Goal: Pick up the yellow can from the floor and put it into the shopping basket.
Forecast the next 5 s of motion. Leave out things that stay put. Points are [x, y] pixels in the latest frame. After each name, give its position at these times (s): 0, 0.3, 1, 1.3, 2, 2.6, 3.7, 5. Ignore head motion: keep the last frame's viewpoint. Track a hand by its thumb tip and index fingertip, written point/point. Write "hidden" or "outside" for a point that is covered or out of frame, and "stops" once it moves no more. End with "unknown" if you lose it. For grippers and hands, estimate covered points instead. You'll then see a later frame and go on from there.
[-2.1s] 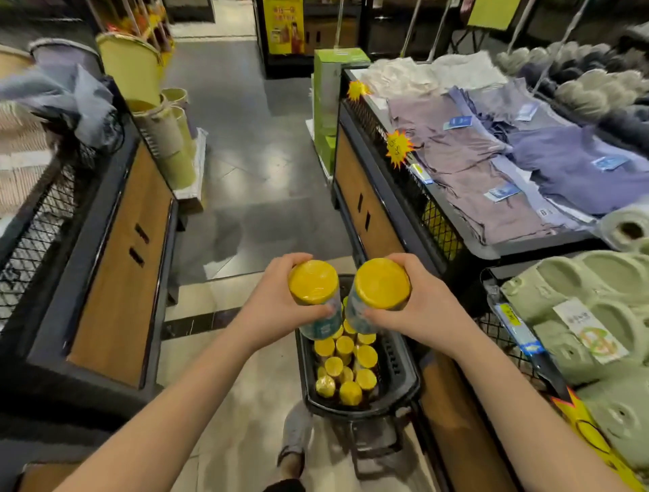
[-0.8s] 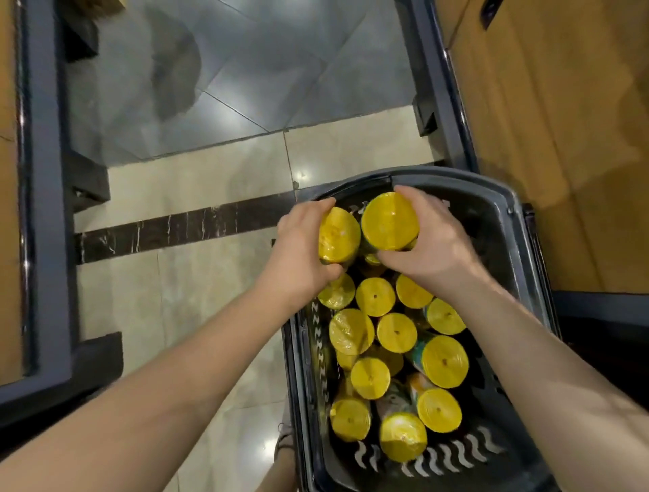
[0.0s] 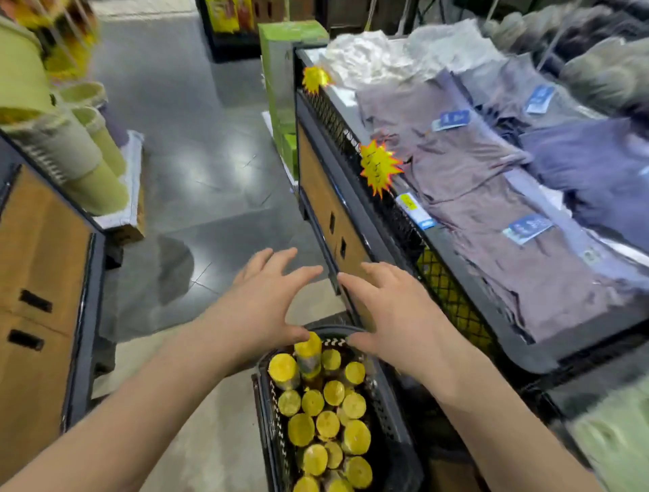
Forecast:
left hand: [316, 333]/[328, 256] [419, 373]/[463, 256] unknown
right hand: [348, 339]/[341, 265] [485, 398]/[488, 267] unknown

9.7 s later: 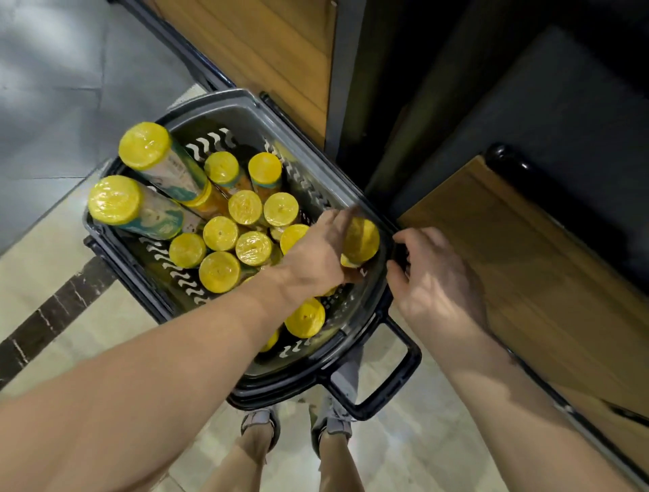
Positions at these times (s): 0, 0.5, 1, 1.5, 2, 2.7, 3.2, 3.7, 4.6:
left hand: [364, 280]/[351, 206] [261, 167]/outside unknown
right hand: [394, 257]/[398, 240] [389, 134]/outside unknown

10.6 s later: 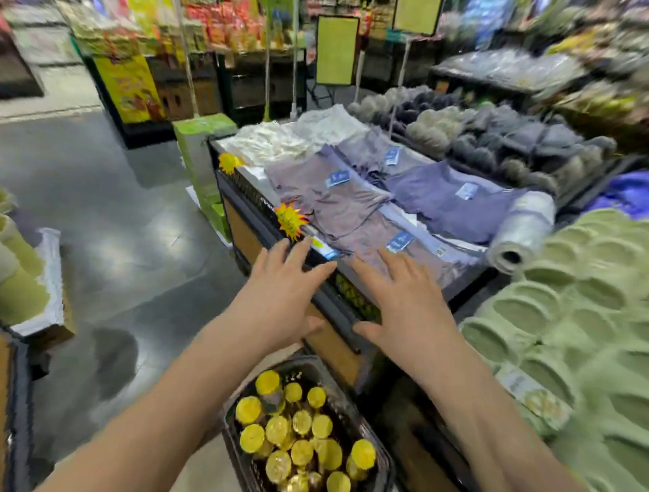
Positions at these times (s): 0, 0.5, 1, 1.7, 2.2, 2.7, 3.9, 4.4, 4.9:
left hand: [332, 320]/[341, 251] [511, 483]/[573, 404] unknown
right hand: [351, 321]/[352, 250] outside/[595, 433] unknown

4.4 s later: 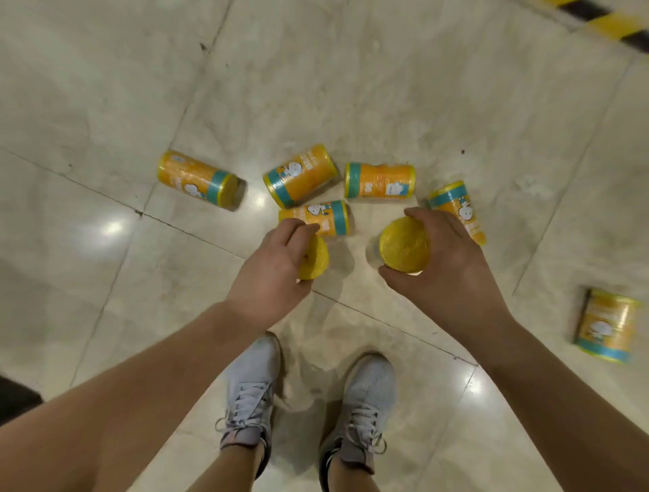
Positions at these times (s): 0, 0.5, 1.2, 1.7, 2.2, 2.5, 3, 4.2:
yellow can with teal band: [309, 257] hidden hidden hidden hidden hidden hidden outside
yellow can with teal band: [403, 246] hidden hidden hidden hidden hidden hidden outside

